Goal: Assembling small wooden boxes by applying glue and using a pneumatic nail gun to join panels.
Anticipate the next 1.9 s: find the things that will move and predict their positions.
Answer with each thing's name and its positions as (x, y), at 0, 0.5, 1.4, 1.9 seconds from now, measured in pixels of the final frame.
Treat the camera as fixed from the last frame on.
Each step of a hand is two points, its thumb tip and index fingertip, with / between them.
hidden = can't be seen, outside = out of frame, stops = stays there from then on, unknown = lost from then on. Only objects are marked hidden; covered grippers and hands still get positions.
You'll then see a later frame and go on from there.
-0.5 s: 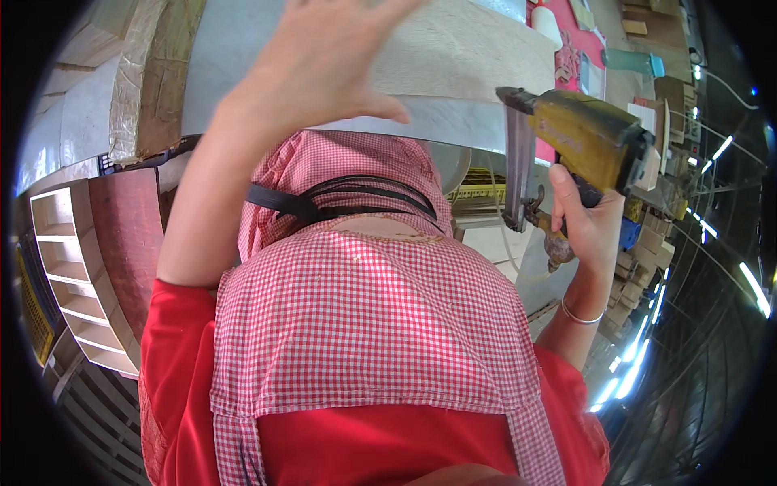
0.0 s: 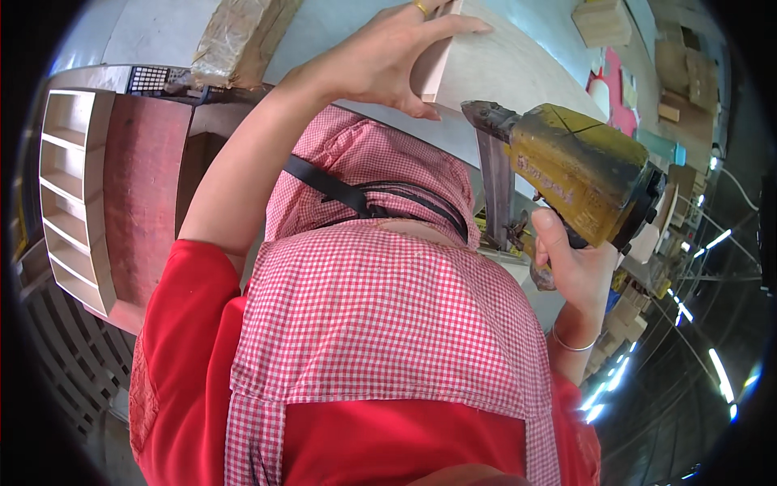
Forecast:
yellow pneumatic nail gun: (575, 173) (570, 177) (577, 98) (572, 83)
right hand: (535, 213)/(545, 180) (518, 223)/(529, 192) (541, 138)/(552, 127) (543, 132)/(555, 115)

